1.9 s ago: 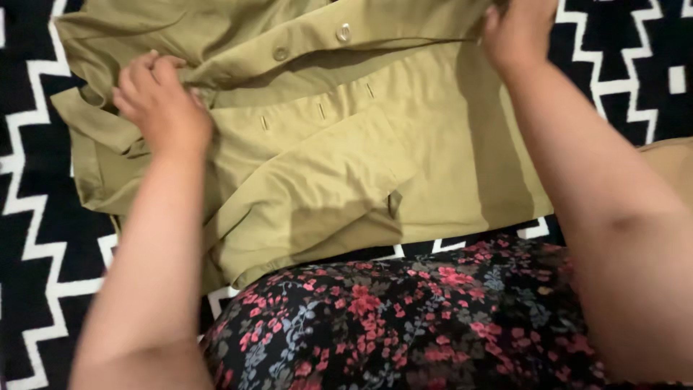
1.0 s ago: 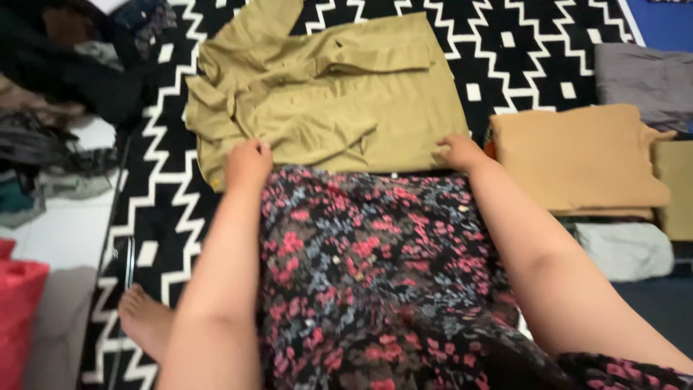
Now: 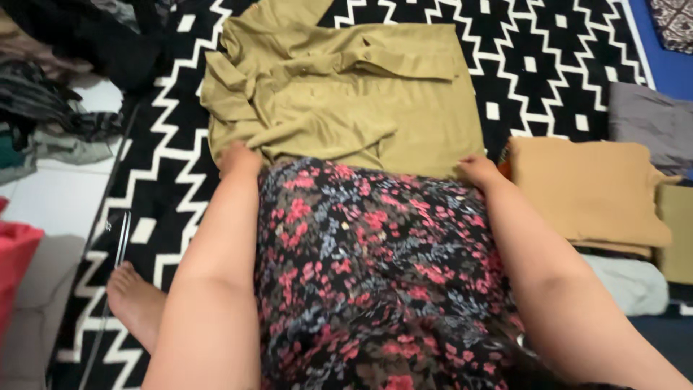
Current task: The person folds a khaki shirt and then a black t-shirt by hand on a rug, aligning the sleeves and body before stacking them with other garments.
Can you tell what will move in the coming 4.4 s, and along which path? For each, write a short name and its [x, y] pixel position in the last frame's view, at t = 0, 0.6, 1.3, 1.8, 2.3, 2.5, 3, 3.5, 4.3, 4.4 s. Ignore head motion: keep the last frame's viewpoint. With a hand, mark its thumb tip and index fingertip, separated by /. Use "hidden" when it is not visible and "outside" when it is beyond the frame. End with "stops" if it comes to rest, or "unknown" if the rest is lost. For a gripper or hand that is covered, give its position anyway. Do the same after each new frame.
khaki button-up shirt: [341, 97] [349, 102] [351, 109] [356, 110] [358, 122] [348, 120] [345, 126] stops
left hand: [254, 153]/[243, 145] [222, 163]/[213, 172] [283, 124]/[293, 107] [306, 106]/[293, 118] [299, 127]/[292, 114] [294, 132]/[293, 120] [259, 131]/[249, 134] [257, 119]/[237, 93] [307, 135]/[302, 126] [327, 152]/[321, 138]
right hand: [453, 164]/[457, 161] [480, 172]/[506, 153] [422, 119]/[414, 104] [440, 109]/[442, 110] [460, 96]/[459, 90] [473, 96]/[471, 93] [487, 124]/[490, 126] [468, 83]/[481, 81] [429, 126]/[429, 125] [426, 142]/[429, 138]

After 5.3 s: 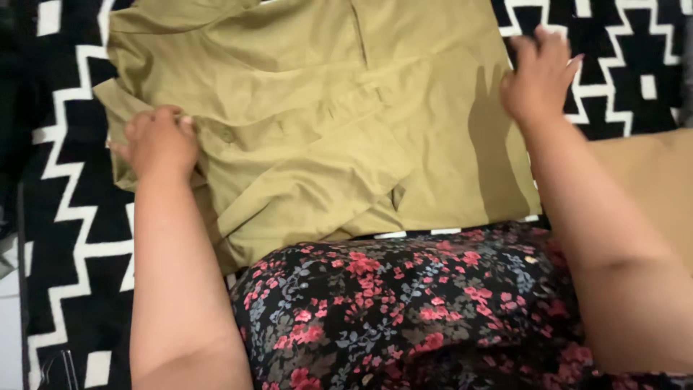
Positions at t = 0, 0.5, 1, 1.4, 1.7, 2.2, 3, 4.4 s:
khaki button-up shirt: [325, 108] [335, 97] [341, 97] [347, 96] [355, 93] [342, 103] [337, 104] [366, 100]
left hand: [190, 129]/[179, 114] [149, 102]/[133, 105] [166, 64]/[150, 45] [159, 47]/[105, 36] [228, 140]/[211, 106] [181, 123]/[169, 126] [251, 215]/[238, 198] [414, 160]/[415, 161]
right hand: [512, 75]/[517, 42] [480, 110]/[491, 79] [485, 108]/[496, 78] [491, 110]/[501, 80] [497, 111]/[511, 83] [492, 112]/[509, 83] [404, 152]/[420, 149] [446, 176]/[443, 171]

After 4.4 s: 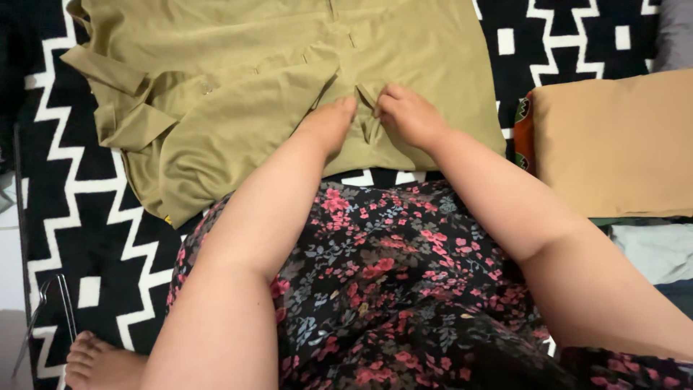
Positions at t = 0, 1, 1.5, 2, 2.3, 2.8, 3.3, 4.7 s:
khaki button-up shirt: [292, 60] [280, 61] [260, 56] [250, 54] [253, 50] [248, 65] [255, 64] [275, 78]
left hand: [353, 112]/[356, 114] [362, 150]/[363, 124] [283, 120]/[279, 102] [152, 163]/[144, 154] [106, 153]/[125, 139] [65, 144]/[87, 125] [20, 118]/[29, 111] [152, 169]/[134, 173]
right hand: [384, 120]/[380, 115] [369, 129]/[364, 128] [415, 99]/[426, 66] [429, 91]/[456, 89] [433, 111]/[460, 90] [430, 113]/[456, 89] [459, 72]/[477, 59] [437, 87]/[460, 89]

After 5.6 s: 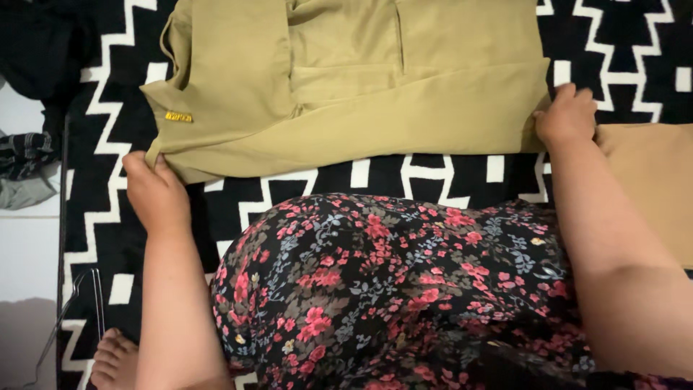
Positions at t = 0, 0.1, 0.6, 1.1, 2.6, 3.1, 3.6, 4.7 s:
khaki button-up shirt: [357, 74] [358, 79] [359, 90] [351, 102] [387, 86] [395, 82] [358, 91] [396, 94]
left hand: [160, 155]/[148, 157] [158, 153]/[147, 154] [188, 137]/[176, 142] [207, 143]/[173, 117] [245, 121]/[218, 101] [245, 124]/[220, 102] [232, 137]/[213, 123] [341, 104]/[334, 98]
right hand: [537, 114]/[562, 93] [523, 110]/[539, 85] [495, 97]/[492, 79] [478, 111]/[486, 77] [291, 49]/[277, 37] [277, 55]/[250, 35] unknown

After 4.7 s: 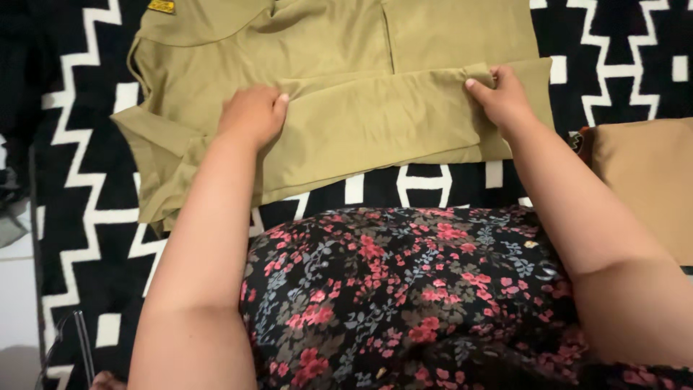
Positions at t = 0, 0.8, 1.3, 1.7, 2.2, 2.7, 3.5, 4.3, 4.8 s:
khaki button-up shirt: [341, 81] [355, 82] [352, 91] [354, 86] [349, 84] [331, 86] [303, 48] [307, 65] [307, 74]
left hand: [281, 93]/[277, 88] [313, 89]/[307, 94] [310, 103]/[297, 115] [317, 108]/[306, 87] [302, 121]/[299, 87] [219, 205]/[231, 173] [141, 185]/[132, 176] [79, 102]/[70, 89] [203, 178]/[223, 154]
right hand: [467, 83]/[484, 74] [485, 83]/[480, 94] [521, 69]/[503, 72] [518, 77]/[502, 79] [492, 97]/[491, 96] [449, 101]/[459, 64] [448, 99]/[421, 79] [443, 98]/[448, 63] [459, 79]/[476, 81]

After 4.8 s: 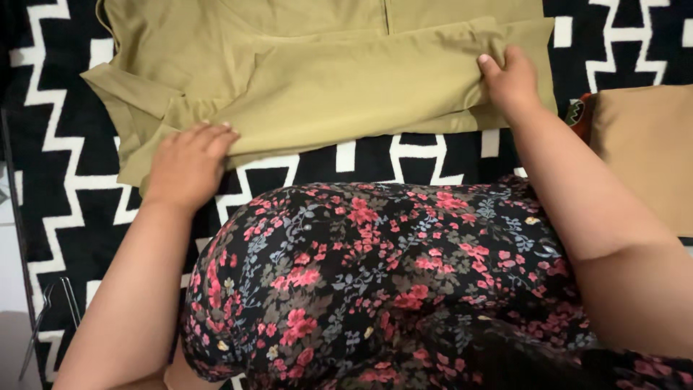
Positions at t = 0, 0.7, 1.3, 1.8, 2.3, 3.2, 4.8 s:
khaki button-up shirt: [325, 52] [352, 51] [347, 66] [349, 73] [348, 73] [383, 100] [360, 73]
left hand: [218, 160]/[238, 135] [229, 170]/[227, 168] [202, 205]/[185, 171] [152, 20]/outside outside [183, 116]/[180, 73] [238, 76]/[201, 47]
right hand: [481, 61]/[497, 63] [433, 140]/[442, 124] [450, 116]/[452, 75] unknown

